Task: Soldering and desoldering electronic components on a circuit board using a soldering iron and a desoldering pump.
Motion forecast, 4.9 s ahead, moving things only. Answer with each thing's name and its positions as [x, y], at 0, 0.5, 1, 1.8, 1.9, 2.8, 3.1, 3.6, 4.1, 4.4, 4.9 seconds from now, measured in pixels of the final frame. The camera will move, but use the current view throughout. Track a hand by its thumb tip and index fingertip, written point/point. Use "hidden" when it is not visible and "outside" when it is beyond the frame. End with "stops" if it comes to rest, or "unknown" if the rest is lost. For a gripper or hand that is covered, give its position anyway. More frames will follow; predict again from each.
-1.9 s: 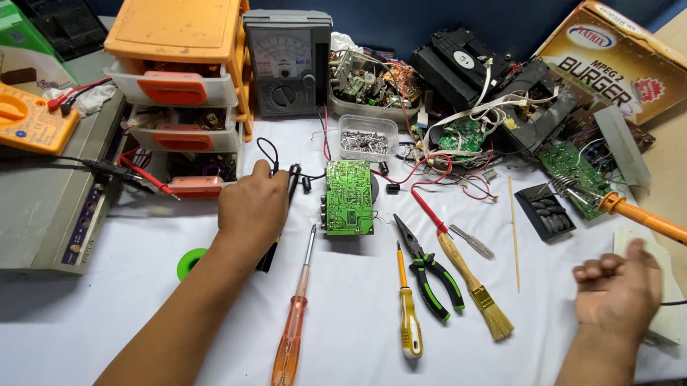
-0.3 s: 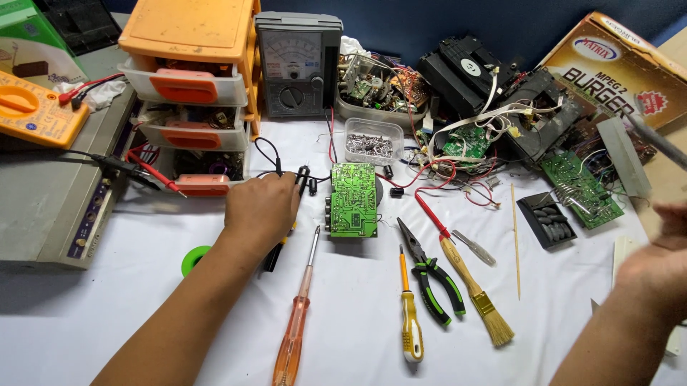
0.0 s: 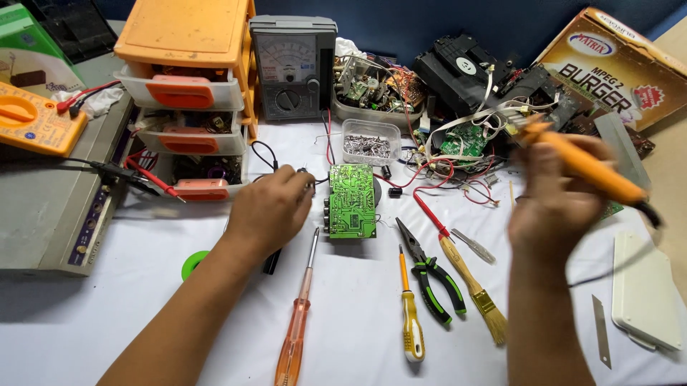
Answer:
orange soldering iron: [571, 158] [454, 187] [446, 192] [444, 192] stops
left hand: [309, 193]/[309, 184] [338, 240]/[341, 212] stops
right hand: [545, 141]/[575, 144] [439, 184]/[454, 176] [433, 189]/[446, 183] [432, 189]/[445, 184] [432, 188]/[445, 184] [432, 189]/[445, 183] [433, 188]/[446, 183] [435, 187]/[447, 184] [429, 189]/[443, 183] stops

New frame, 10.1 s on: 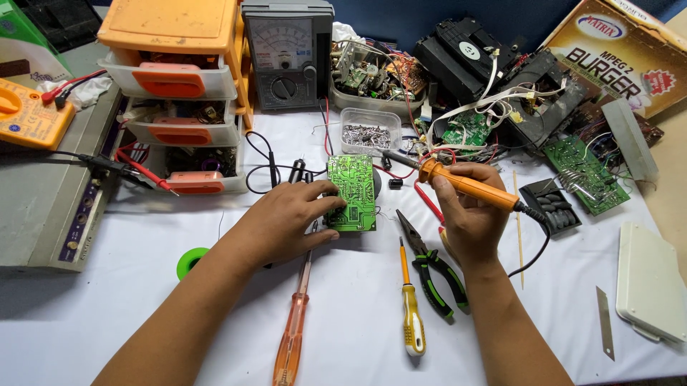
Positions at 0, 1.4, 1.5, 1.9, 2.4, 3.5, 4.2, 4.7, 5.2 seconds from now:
orange soldering iron: [451, 180] [442, 189] stops
right hand: [441, 176]/[456, 172] [436, 184]/[445, 178] stops

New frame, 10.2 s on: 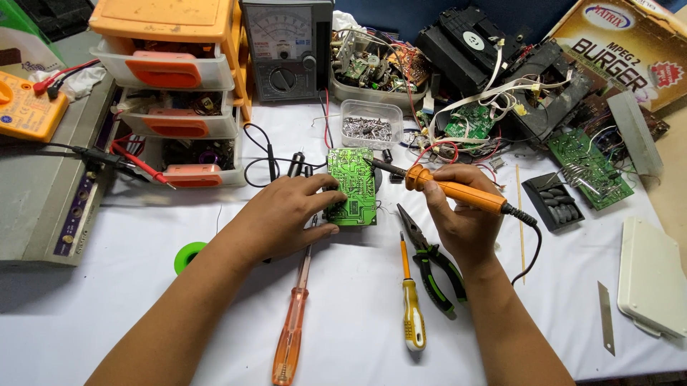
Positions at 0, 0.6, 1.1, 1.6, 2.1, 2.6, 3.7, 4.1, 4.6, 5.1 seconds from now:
right hand: [431, 179]/[440, 175] [432, 180]/[440, 176] [431, 179]/[439, 176] [431, 179]/[440, 176] [430, 180]/[438, 176] [427, 180]/[435, 177] [427, 181]/[436, 178] [429, 181]/[439, 178] [444, 178]/[452, 173] [445, 179]/[453, 174]

